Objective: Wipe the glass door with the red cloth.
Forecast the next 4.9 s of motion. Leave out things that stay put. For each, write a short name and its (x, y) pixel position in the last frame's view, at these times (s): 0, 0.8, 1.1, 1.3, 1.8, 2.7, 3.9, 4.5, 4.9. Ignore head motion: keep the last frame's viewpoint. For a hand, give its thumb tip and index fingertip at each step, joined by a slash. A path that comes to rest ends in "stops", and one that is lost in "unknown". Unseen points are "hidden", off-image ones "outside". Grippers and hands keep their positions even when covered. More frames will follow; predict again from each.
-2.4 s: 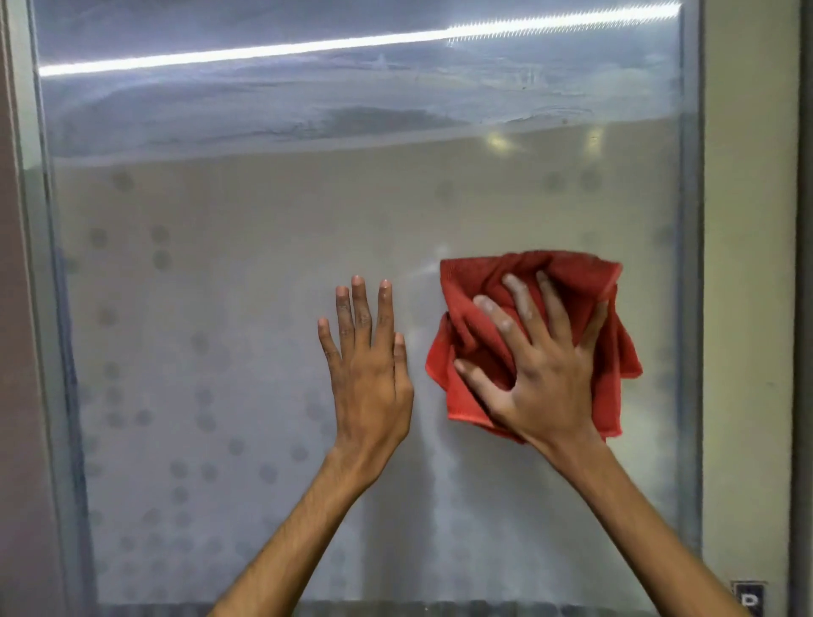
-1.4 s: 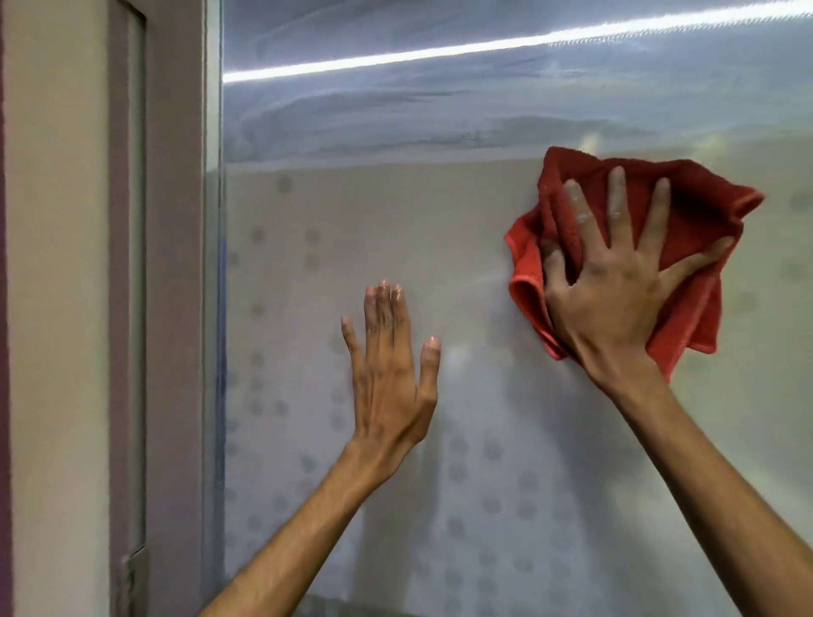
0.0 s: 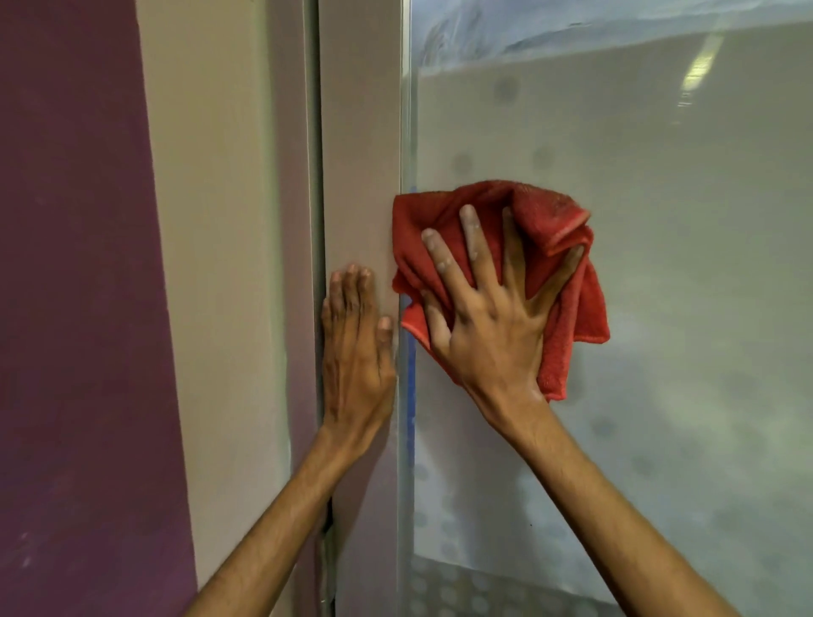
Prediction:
red cloth: (498, 282) (526, 329) (604, 289) (704, 290) outside outside (777, 391) (511, 361) (460, 366)
left hand: (378, 319)/(356, 273) (394, 372)/(378, 324) (449, 340)/(427, 292) (513, 332)/(488, 281) (761, 321)/(732, 252) outside (592, 406)/(561, 351) (398, 397)/(383, 350) (361, 423)/(358, 373)
right hand: (426, 292)/(437, 230) (465, 343)/(473, 279) (534, 303)/(552, 235) (632, 296)/(648, 231) outside outside (673, 394)/(716, 313) (451, 371)/(462, 304) (408, 374)/(415, 319)

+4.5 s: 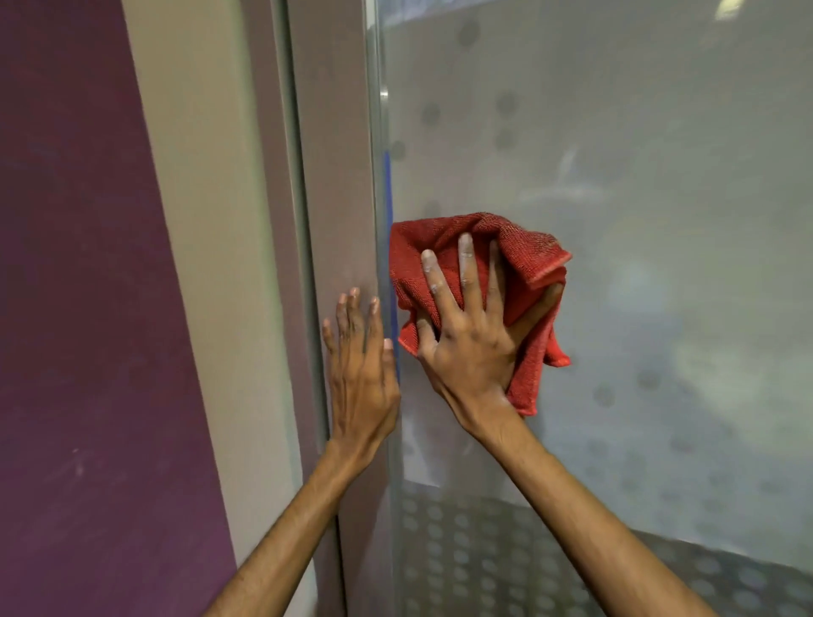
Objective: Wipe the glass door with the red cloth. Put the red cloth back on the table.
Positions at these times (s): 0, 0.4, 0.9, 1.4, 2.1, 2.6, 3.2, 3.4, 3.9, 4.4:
red cloth: (480, 303) (435, 309) (433, 401) (437, 471) outside outside hidden hidden hidden hidden
left hand: (380, 339)/(365, 297) (349, 363)/(345, 319) (385, 378)/(378, 375) (401, 412)/(395, 422) (547, 531)/(541, 514) outside outside unknown
right hand: (427, 313)/(433, 250) (388, 317)/(392, 267) (391, 415)/(395, 357) (458, 468)/(494, 408) outside outside unknown

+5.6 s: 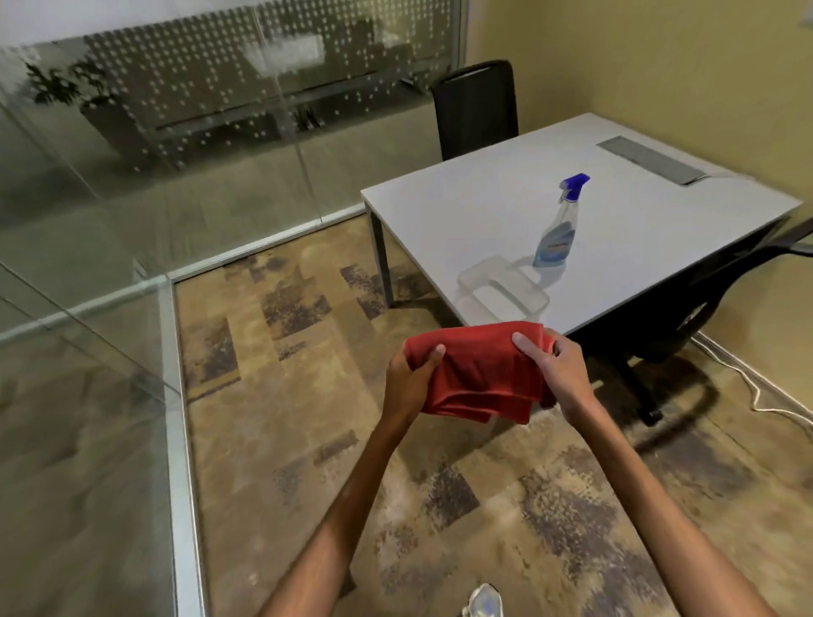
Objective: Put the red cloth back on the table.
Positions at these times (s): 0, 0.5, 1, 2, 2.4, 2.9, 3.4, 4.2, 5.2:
red cloth: (479, 370) (529, 322) (534, 264) (546, 241) (536, 266) (525, 276) (519, 292) (529, 285) (526, 287)
left hand: (442, 346)/(431, 341) (488, 302)/(481, 304) (498, 252)/(491, 258) (522, 270)/(510, 256) (516, 277)/(494, 277) (501, 291)/(485, 293) (495, 305)/(480, 308) (503, 291)/(485, 281) (583, 227)/(556, 213)
right hand: (515, 333)/(517, 334) (554, 299)/(555, 301) (555, 239)/(553, 242) (561, 235)/(547, 230) (544, 265)/(537, 258) (527, 271)/(526, 265) (521, 287)/(510, 276) (527, 275)/(518, 268) (568, 209)/(570, 201)

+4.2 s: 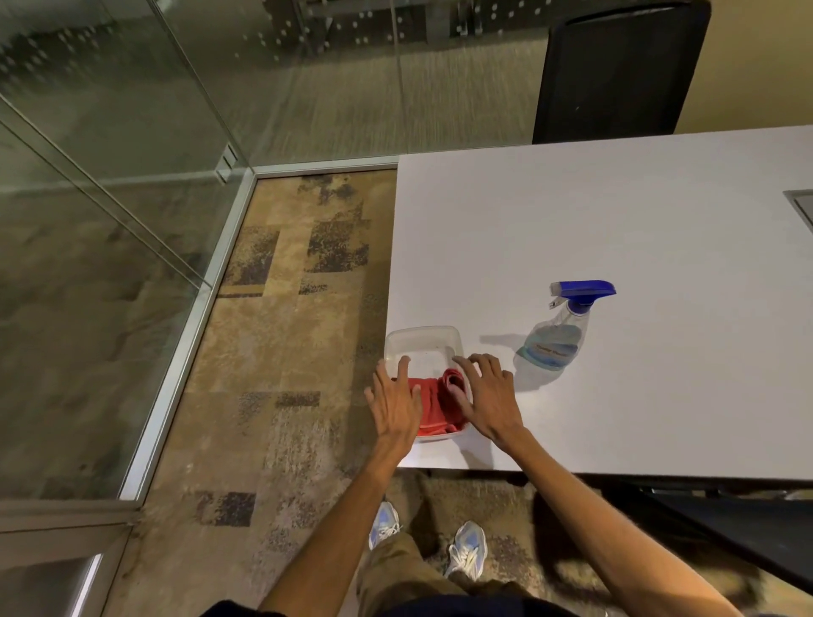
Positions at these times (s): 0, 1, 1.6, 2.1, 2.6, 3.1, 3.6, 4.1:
spray bottle with blue nozzle: (560, 331) (557, 333) (534, 332) (491, 300) (440, 308) (419, 326) (417, 329) (415, 331)
left hand: (415, 386)/(403, 359) (568, 359)/(550, 314) (543, 338)/(539, 324) (503, 303)/(487, 296) (461, 311)/(444, 293) (426, 333)/(421, 321) (416, 341)/(411, 324) (415, 346)/(402, 330)
right hand: (452, 383)/(459, 363) (557, 322)/(573, 311) (536, 315)/(547, 299) (494, 254)/(493, 248) (428, 277)/(441, 255) (417, 315)/(419, 298) (406, 319)/(413, 305) (403, 332)/(419, 316)

